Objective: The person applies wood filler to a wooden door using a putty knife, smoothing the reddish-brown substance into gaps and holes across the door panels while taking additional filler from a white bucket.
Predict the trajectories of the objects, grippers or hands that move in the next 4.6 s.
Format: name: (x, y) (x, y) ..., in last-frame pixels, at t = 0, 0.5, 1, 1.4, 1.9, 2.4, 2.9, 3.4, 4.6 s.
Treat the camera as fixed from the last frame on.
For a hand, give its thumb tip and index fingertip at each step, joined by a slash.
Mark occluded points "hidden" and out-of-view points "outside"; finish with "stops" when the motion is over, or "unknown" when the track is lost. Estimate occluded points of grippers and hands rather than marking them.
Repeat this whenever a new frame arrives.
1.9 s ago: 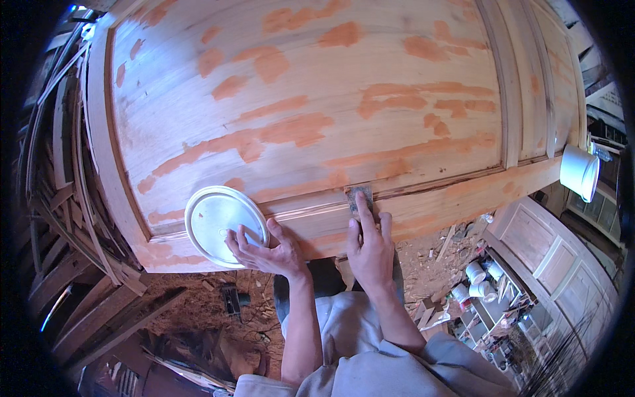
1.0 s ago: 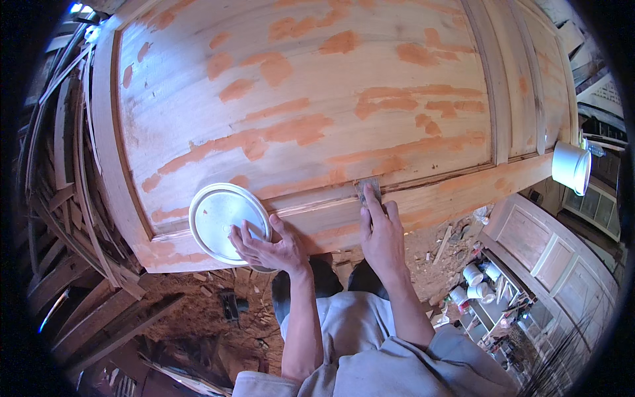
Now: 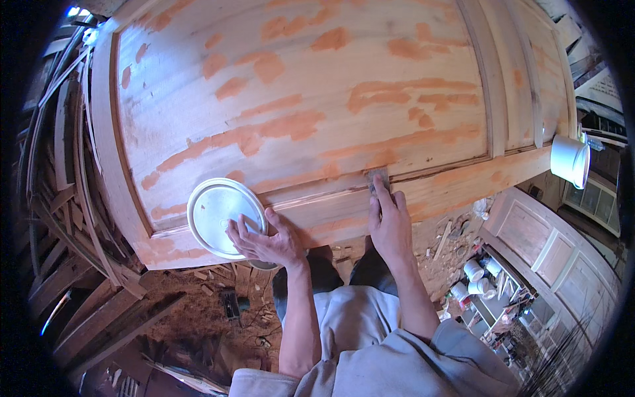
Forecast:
putty knife: (378, 185) (379, 204) (350, 216) (351, 212) (348, 215) (344, 212) (430, 204) (433, 186) (418, 244)
round white plastic lid: (227, 218) (227, 217) (227, 219) (228, 219) (227, 217) (229, 218) (226, 218) (225, 219) (205, 255)
left hand: (267, 211)/(240, 217) (269, 209)/(240, 215) (271, 207)/(242, 215) (273, 208)/(243, 214) (271, 207)/(242, 213) (273, 207)/(244, 213) (270, 206)/(240, 214) (266, 207)/(237, 215) (247, 257)/(221, 262)
right hand: (374, 202)/(377, 178) (374, 205)/(375, 179) (353, 201)/(348, 213) (353, 196)/(349, 210) (348, 197)/(344, 211) (346, 195)/(342, 209) (436, 187)/(429, 199) (435, 170)/(429, 184) (423, 215)/(414, 226)

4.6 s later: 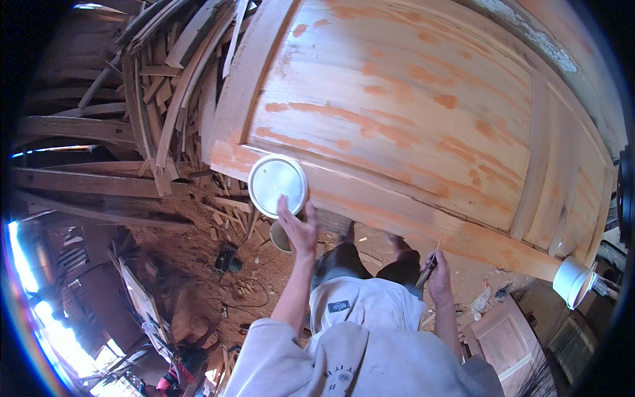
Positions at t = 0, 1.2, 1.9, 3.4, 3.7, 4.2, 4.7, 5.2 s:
putty knife: (429, 270) (431, 286) (510, 263) (514, 262) (514, 262) (567, 298) (577, 287) hidden
left hand: (308, 205)/(286, 197) (326, 243)/(326, 234) (369, 275)/(366, 271) (363, 328)/(361, 326) (394, 347)/(391, 345) (398, 328)/(396, 324) (468, 323)/(463, 318) (446, 302)/(443, 301)
right hand: (443, 249)/(432, 255) (451, 289)/(438, 286) (516, 269)/(503, 268) (516, 263)/(517, 267) (519, 264)/(517, 263) (571, 301)/(567, 297) (574, 301)/(578, 290) (579, 270)/(578, 267)

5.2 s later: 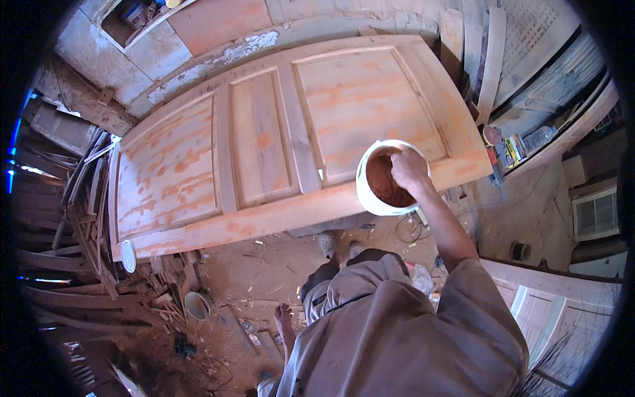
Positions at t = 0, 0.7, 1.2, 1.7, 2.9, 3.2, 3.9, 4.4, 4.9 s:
putty knife: hidden hidden hidden hidden (409, 183) (407, 191) (428, 189) (411, 188) (413, 195)
left hand: (281, 303)/(285, 304) (275, 273)/(277, 273) (283, 271)/(286, 271) (278, 271)/(280, 271) stops
right hand: (399, 167)/(399, 166) (401, 170)/(401, 169) (400, 171)/(399, 169) (399, 170)/(400, 169) (420, 207)/(417, 196) (418, 205)/(405, 197) (425, 204)/(430, 198) (420, 203)/(419, 188) (424, 198)/(405, 195)

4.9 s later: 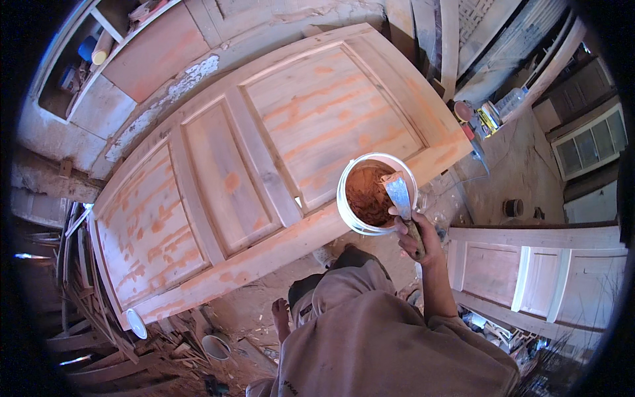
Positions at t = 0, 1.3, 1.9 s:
left hand: (279, 298)/(281, 297) (284, 298)/(287, 297) (302, 317)/(304, 316)
right hand: (415, 209)/(395, 210) (415, 222)/(415, 232) (414, 216)/(421, 220)

